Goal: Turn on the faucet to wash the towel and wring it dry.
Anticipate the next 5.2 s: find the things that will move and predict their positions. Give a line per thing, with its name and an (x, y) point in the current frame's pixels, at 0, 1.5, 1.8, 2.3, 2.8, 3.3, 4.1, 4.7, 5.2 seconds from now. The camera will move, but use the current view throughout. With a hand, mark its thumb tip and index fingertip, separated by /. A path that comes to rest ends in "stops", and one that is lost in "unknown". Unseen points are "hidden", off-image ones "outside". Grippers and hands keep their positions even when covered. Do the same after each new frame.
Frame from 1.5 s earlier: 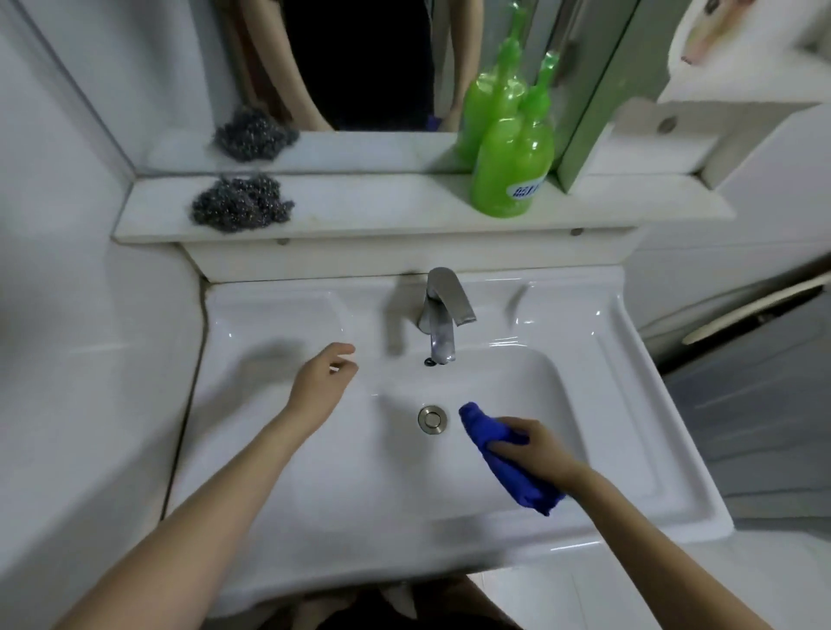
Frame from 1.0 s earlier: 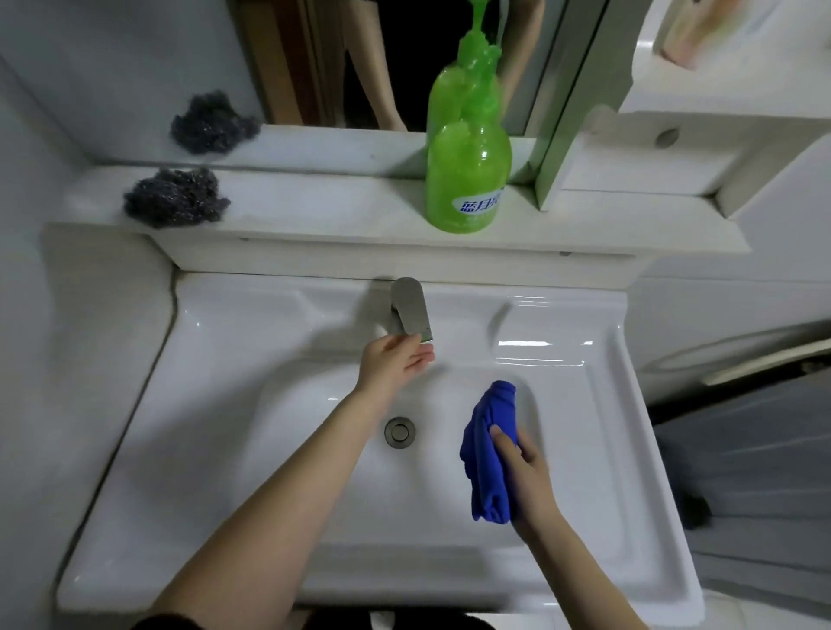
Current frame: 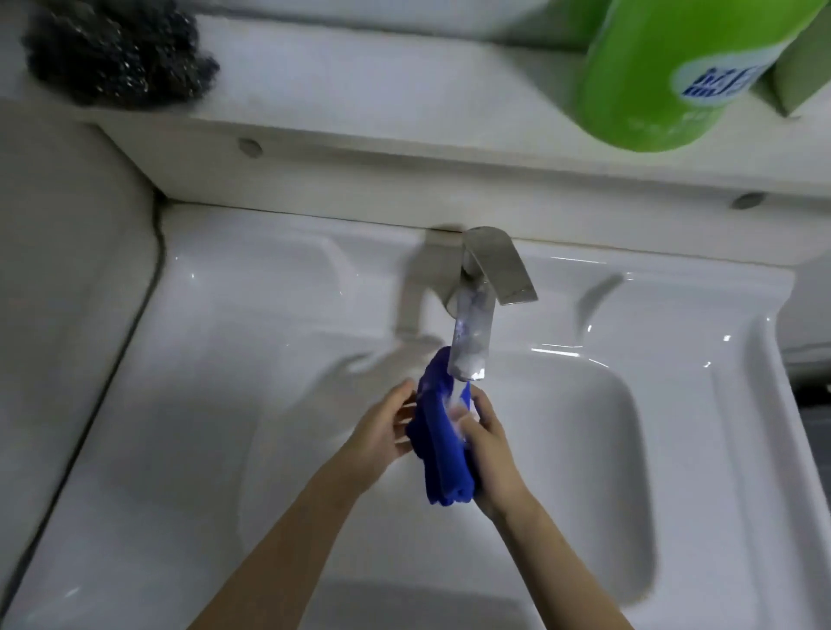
blue towel: (441, 431) (450, 441) (430, 430) (432, 432) (449, 450) (433, 462) (434, 448) (455, 444) (432, 458)
left hand: (414, 383)/(437, 398) (434, 396)/(436, 393) (429, 378)/(425, 393) (426, 377)/(437, 407) (448, 410)/(452, 432) (414, 409)/(426, 423) (419, 397)/(440, 409) (432, 397)/(448, 419) (413, 382)/(423, 408)
right hand: (445, 416)/(440, 393) (476, 413)/(465, 425) (440, 403)/(445, 429) (431, 399)/(442, 425) (452, 404)/(448, 420) (427, 423)/(430, 455) (445, 405)/(437, 420) (442, 389)/(444, 395) (427, 405)/(428, 424)

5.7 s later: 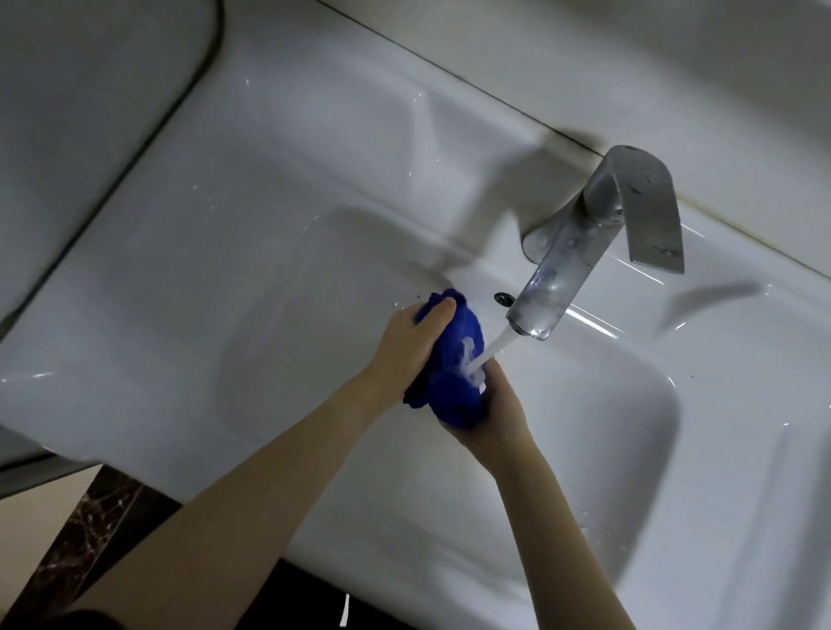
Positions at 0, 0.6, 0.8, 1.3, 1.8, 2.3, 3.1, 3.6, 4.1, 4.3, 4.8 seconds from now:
blue towel: (449, 361) (448, 366) (444, 376) (465, 388) (448, 376) (461, 379) (379, 431) (369, 482) (442, 474) (446, 523) (500, 547)
metal faucet lever: (648, 208) (648, 208) (648, 208) (648, 208) (648, 208) (648, 208) (648, 208) (642, 225) (646, 231) stops
left hand: (454, 304)/(450, 330) (451, 307)/(449, 333) (465, 325)/(457, 352) (465, 332)/(473, 359) (449, 313)/(453, 344) (463, 339)/(465, 370) (386, 359)/(371, 398) (395, 387)/(372, 418) (454, 354)/(415, 425) (517, 403)/(479, 446) (424, 478)/(588, 477)
right hand: (483, 351)/(455, 359) (481, 353)/(470, 355) (442, 338)/(446, 372) (479, 334)/(478, 351) (461, 350)/(457, 375) (471, 343)/(470, 365) (707, 344)/(786, 275) (587, 351)/(631, 278) (486, 457)/(468, 396) (477, 491)/(448, 413) (478, 609)/(407, 522)

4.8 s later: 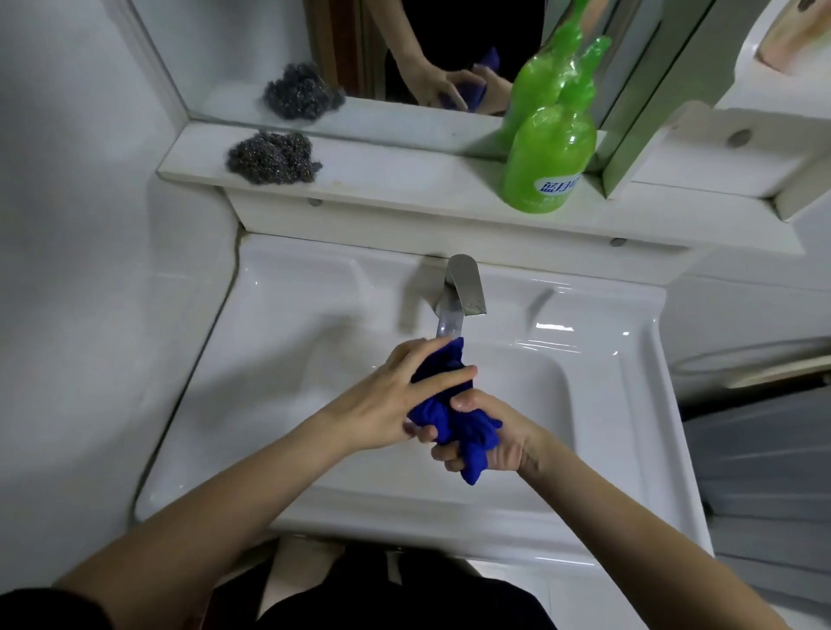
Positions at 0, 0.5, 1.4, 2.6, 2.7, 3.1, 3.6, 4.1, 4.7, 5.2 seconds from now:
blue towel: (452, 410) (433, 422) (428, 411) (441, 397) (444, 392) (426, 397) (428, 396) (418, 391) (402, 401) (412, 394)
left hand: (420, 419)/(468, 368) (400, 409)/(418, 396) (434, 431)/(427, 407) (407, 402)/(406, 401) (419, 412)/(413, 413) (427, 435)/(417, 417) (396, 413)/(419, 369) (444, 360)/(411, 330) (401, 355)/(415, 359) (386, 367)/(402, 360)
right hand: (439, 407)/(414, 419) (422, 456)/(431, 440) (446, 407)/(436, 389) (451, 424)/(447, 393) (455, 405)/(447, 371) (446, 391)/(437, 369) (427, 429)/(437, 398) (442, 388)/(434, 374) (421, 396)/(416, 377) (466, 381)/(445, 389)

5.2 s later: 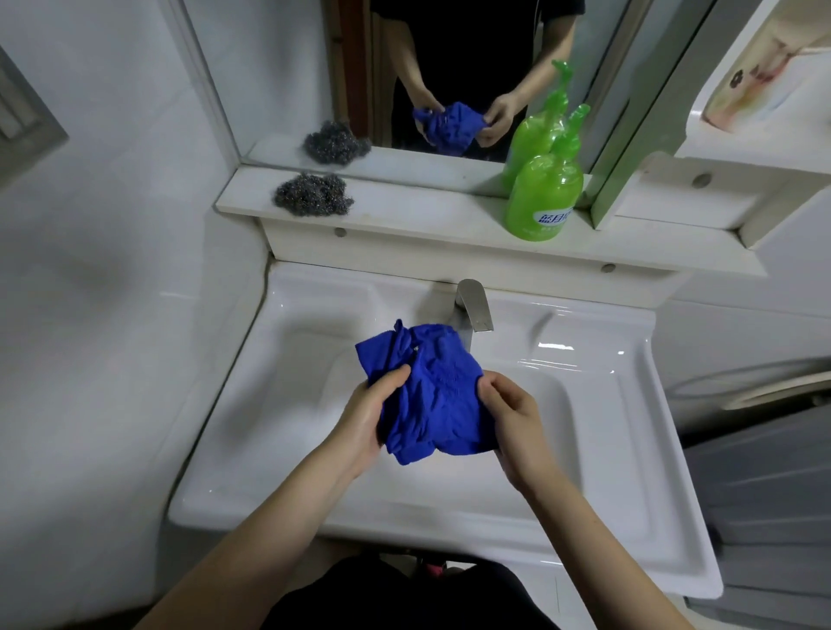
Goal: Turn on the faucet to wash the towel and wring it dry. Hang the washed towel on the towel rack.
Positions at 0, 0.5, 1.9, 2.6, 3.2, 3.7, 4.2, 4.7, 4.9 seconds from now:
blue towel: (432, 394) (404, 406) (403, 416) (487, 458) outside outside outside outside outside
left hand: (410, 369)/(423, 365) (410, 375)/(417, 378) (340, 417)/(345, 415) (360, 412)/(363, 401) outside outside outside (764, 557)/(776, 562) (739, 523)/(765, 528)
right hand: (479, 382)/(461, 389) (435, 405)/(448, 388) (469, 375)/(449, 375) (533, 446)/(529, 490) outside outside outside outside outside

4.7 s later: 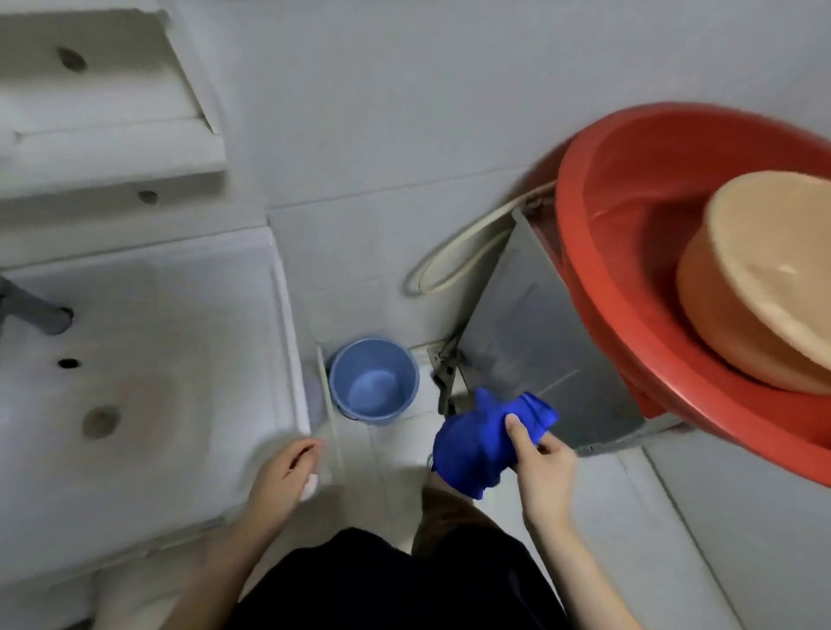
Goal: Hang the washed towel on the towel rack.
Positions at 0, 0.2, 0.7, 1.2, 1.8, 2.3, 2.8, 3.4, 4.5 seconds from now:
blue towel: (483, 442) (468, 359) (462, 232) outside outside outside outside outside outside
left hand: (318, 450)/(332, 449) (312, 423)/(328, 419) (347, 298)/(361, 294) outside unknown
right hand: (509, 419)/(518, 458) (485, 337)/(502, 359) (470, 193)/(500, 222) outside unknown

